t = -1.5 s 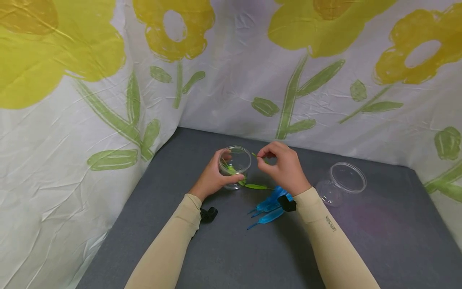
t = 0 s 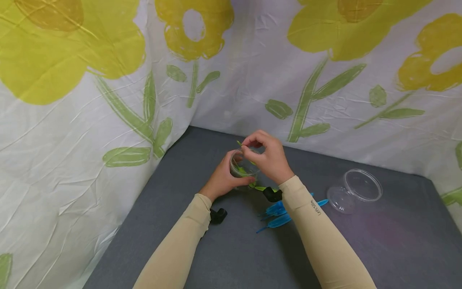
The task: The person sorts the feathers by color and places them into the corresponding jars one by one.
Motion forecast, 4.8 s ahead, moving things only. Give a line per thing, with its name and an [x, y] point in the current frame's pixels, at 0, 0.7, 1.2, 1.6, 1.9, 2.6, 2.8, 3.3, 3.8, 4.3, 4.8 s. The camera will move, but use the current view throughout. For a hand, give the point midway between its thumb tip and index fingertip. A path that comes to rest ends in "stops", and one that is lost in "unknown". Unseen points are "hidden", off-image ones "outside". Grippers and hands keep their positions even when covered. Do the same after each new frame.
green feather: [260, 189] [260, 189] [260, 189] [260, 189] [260, 189] [267, 191] [267, 190] [268, 186] [272, 178] stops
broad deep-blue feather: [286, 201] [286, 201] [286, 201] [286, 201] [286, 201] [286, 201] [286, 201] [285, 192] [287, 176] [284, 178] [278, 188]
right hand: [238, 147] [252, 153] [273, 171] [277, 187] [279, 191] [280, 193] [280, 193] [281, 194] [283, 186] stops

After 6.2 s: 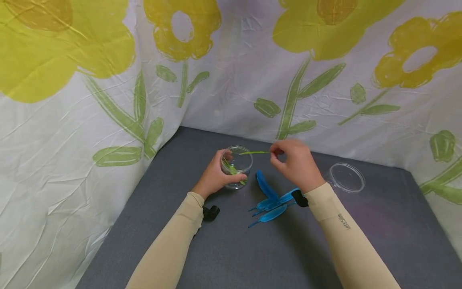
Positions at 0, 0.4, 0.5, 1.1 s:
green feather: [253, 153] [247, 154] [245, 156] [242, 164]
right hand: [267, 154] [258, 154] [256, 155] [246, 159]

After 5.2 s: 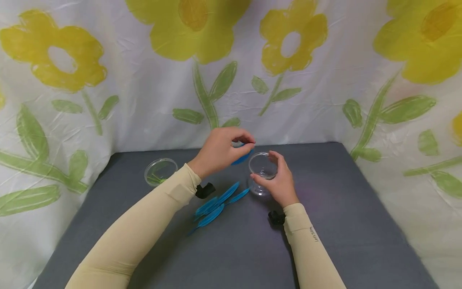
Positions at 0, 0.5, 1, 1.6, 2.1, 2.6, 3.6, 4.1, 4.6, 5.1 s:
broad deep-blue feather: [242, 155] [262, 153] [263, 161] [266, 173] stops
short blue feather: [203, 207] [203, 207] [203, 207] [203, 207] [203, 207] [203, 207] [205, 205] [205, 202] [213, 183] [244, 160]
left hand: [250, 145] [271, 138] [274, 145] [263, 154] [237, 165] [201, 198] [185, 216] [185, 205] [194, 183] [225, 157]

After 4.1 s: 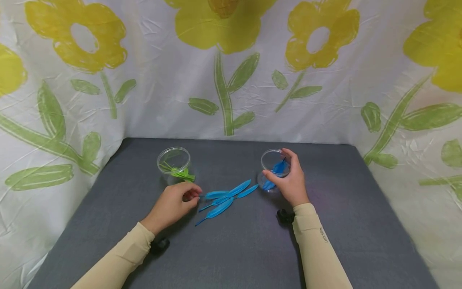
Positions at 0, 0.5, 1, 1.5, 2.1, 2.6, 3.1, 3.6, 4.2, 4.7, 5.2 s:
short blue feather: [216, 194] [225, 177] [259, 156] [272, 159] [272, 173] [271, 184] stops
left hand: [196, 196] [208, 175] [242, 151] [258, 154] [265, 157] [258, 158] [238, 159] [227, 167] [213, 186] [214, 197] [215, 202]

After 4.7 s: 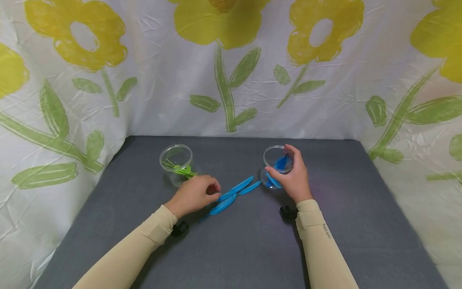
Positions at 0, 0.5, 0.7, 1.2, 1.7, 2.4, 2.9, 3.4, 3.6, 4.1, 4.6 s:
long blue feather: [242, 185] [242, 185] [243, 185] [245, 188] [243, 174] [261, 156] [271, 159] [274, 161] [276, 162] [277, 164] hidden
left hand: [216, 194] [218, 199] [218, 200] [216, 199] [215, 183] [231, 161] [244, 155] [249, 156] [251, 155] [259, 155] [257, 151]

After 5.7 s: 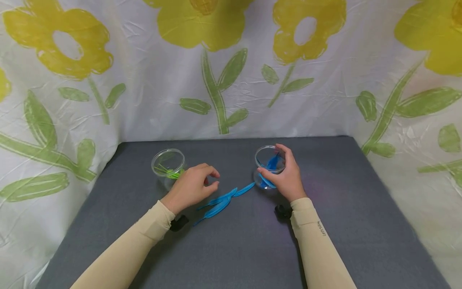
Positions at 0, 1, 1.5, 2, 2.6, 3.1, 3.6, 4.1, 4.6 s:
long slender blue feather: [222, 197] [222, 197] [223, 197] [223, 198] [223, 198] [221, 191] [234, 172] [260, 157] [267, 156]
left hand: [214, 182] [194, 204] [194, 208] [193, 210] [194, 210] [194, 202] [204, 182] [226, 159] [237, 154]

